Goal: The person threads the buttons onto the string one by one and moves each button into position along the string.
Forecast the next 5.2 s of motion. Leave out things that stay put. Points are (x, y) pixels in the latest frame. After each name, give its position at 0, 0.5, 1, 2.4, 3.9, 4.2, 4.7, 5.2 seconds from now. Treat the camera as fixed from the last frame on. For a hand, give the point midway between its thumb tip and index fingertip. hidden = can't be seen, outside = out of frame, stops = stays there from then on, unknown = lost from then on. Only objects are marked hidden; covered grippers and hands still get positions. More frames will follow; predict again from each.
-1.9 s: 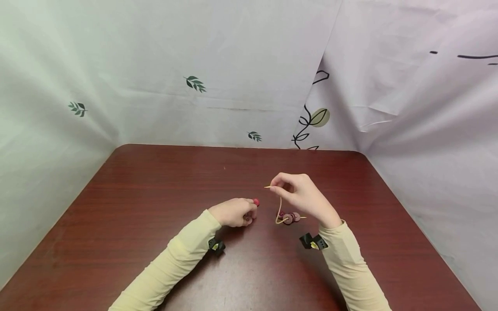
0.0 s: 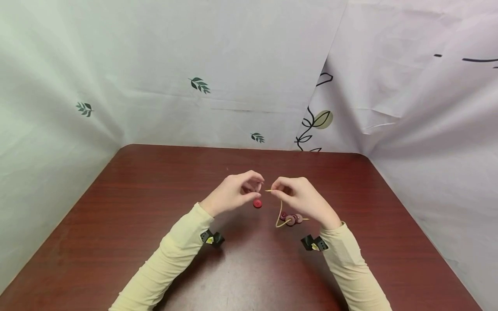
yellow string: (279, 214) (278, 214) (277, 215) (275, 217) (271, 218) stops
pale pink button: (258, 187) (259, 186) (262, 187) (265, 191) (268, 190) (268, 190) (267, 194) (269, 199)

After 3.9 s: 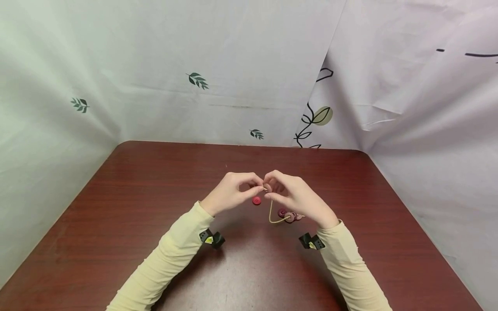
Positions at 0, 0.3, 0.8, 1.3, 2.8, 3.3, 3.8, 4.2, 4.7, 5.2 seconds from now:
yellow string: (270, 215) (271, 214) (268, 213) (269, 213) (271, 200) stops
pale pink button: (267, 187) (267, 187) (266, 191) (268, 196) (276, 209) (279, 213) (282, 215) (284, 214) (284, 215) (282, 219)
left hand: (260, 192) (260, 190) (258, 187) (258, 186) (254, 183) (253, 181) stops
right hand: (262, 193) (261, 192) (263, 196) (266, 202) (274, 214) (279, 216) (282, 218) stops

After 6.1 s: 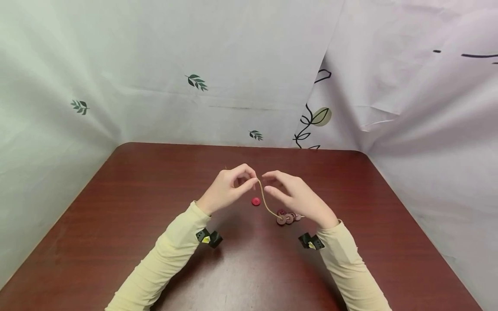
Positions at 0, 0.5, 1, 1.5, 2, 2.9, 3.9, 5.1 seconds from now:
yellow string: (265, 205) (268, 206) (279, 203) (280, 202) (281, 202) (282, 205) stops
bright red button: (256, 201) (256, 201) (256, 201) (256, 201) (256, 201) (247, 207) (243, 206) (249, 206)
left hand: (253, 182) (255, 183) (254, 184) (255, 191) (255, 206) (245, 214) (238, 215) (248, 212)

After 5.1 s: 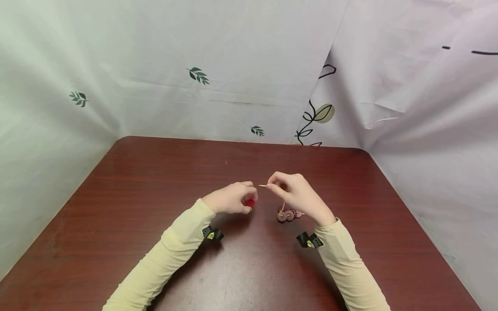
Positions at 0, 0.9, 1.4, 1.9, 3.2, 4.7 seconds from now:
bright red button: (251, 203) (258, 192) (258, 188) (259, 187) stops
left hand: (248, 209) (256, 195) (256, 190) (256, 190) (257, 191) (259, 194)

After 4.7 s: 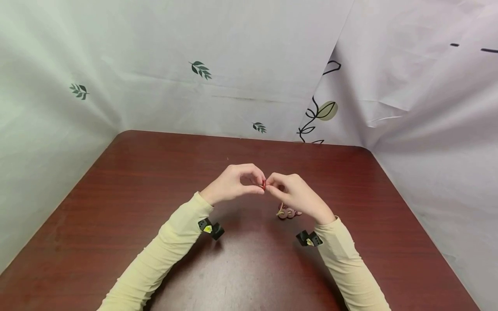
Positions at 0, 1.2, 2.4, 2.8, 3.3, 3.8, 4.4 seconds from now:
yellow string: (281, 206) (260, 204) (263, 203) (263, 204) (263, 202) (265, 195) (269, 196)
bright red button: (264, 185) (263, 180) (258, 184) (257, 203) (262, 208) hidden hidden
left hand: (260, 191) (259, 183) (258, 179) (257, 177) (255, 175) (253, 169) (251, 167)
right hand: (263, 190) (260, 185) (259, 185) (257, 188) (257, 196) (263, 212) (270, 214)

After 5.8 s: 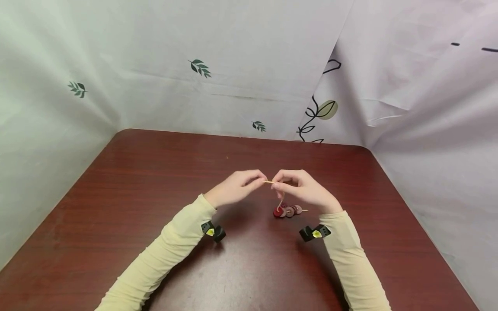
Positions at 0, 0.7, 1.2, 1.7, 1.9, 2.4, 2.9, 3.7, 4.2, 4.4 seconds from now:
dark maroon button: (282, 206) hidden hidden (274, 203) (268, 204) (259, 209) (258, 211) (258, 216) (257, 214) (254, 204)
left hand: (264, 184) (278, 211) (277, 213) (272, 214) (270, 215) (257, 218) (256, 215) (258, 219) (254, 217) (255, 206)

